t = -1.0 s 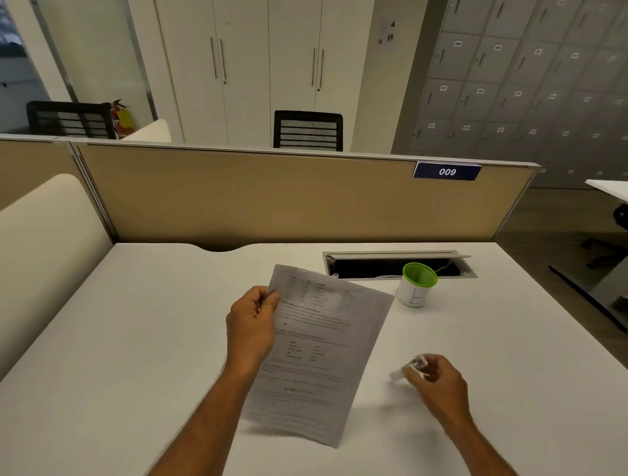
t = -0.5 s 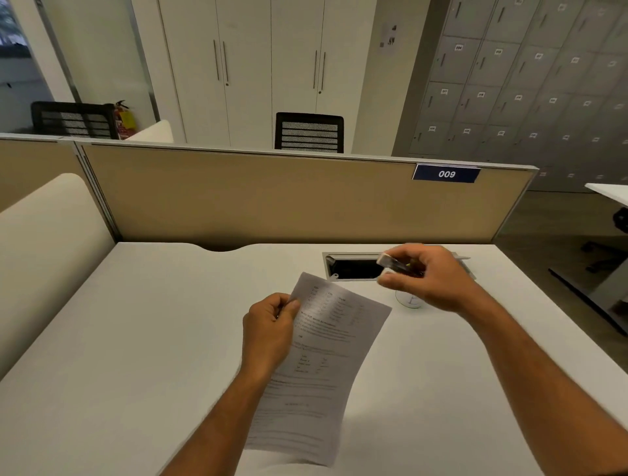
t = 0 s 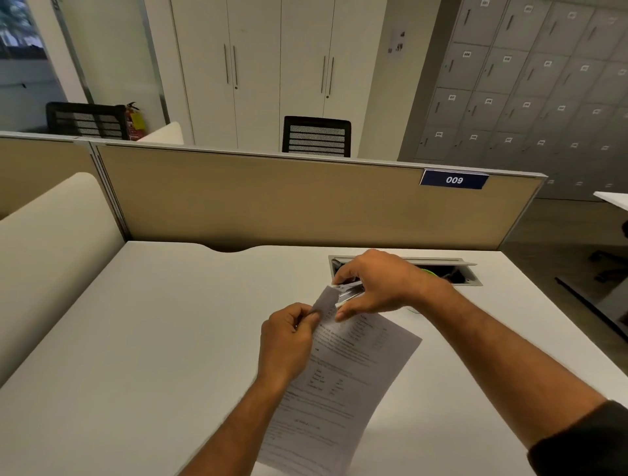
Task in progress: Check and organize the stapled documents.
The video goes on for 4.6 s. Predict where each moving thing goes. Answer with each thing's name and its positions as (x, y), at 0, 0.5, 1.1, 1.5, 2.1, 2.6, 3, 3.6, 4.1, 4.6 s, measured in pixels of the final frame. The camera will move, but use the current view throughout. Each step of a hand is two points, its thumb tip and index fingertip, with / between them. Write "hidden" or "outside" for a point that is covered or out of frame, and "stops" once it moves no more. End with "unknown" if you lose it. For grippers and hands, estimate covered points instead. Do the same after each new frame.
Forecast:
printed paper documents: (334, 383) (333, 387) (333, 390) (333, 390) (336, 393) (325, 385) (320, 383) (320, 374) (321, 389) (314, 387)
small silver stapler: (350, 291) (341, 297) (340, 300) (338, 301) (340, 303) (395, 286) (421, 368) hidden hidden (409, 391)
left hand: (318, 310)/(322, 310) (323, 312)/(328, 312) (322, 313)/(329, 313) (323, 314)/(330, 315) (323, 317)/(331, 316) (306, 315)/(313, 314) (286, 315)/(295, 316) (279, 315)/(288, 316) (285, 363)/(285, 358) (284, 380)/(273, 367)
right hand: (331, 315)/(331, 284) (324, 321)/(326, 298) (323, 321)/(325, 301) (323, 322)/(325, 304) (324, 323)/(325, 306) (378, 276)/(378, 269) (410, 377)/(417, 369) (384, 361)/(377, 358) (362, 384)/(361, 382) (351, 380)/(364, 387)

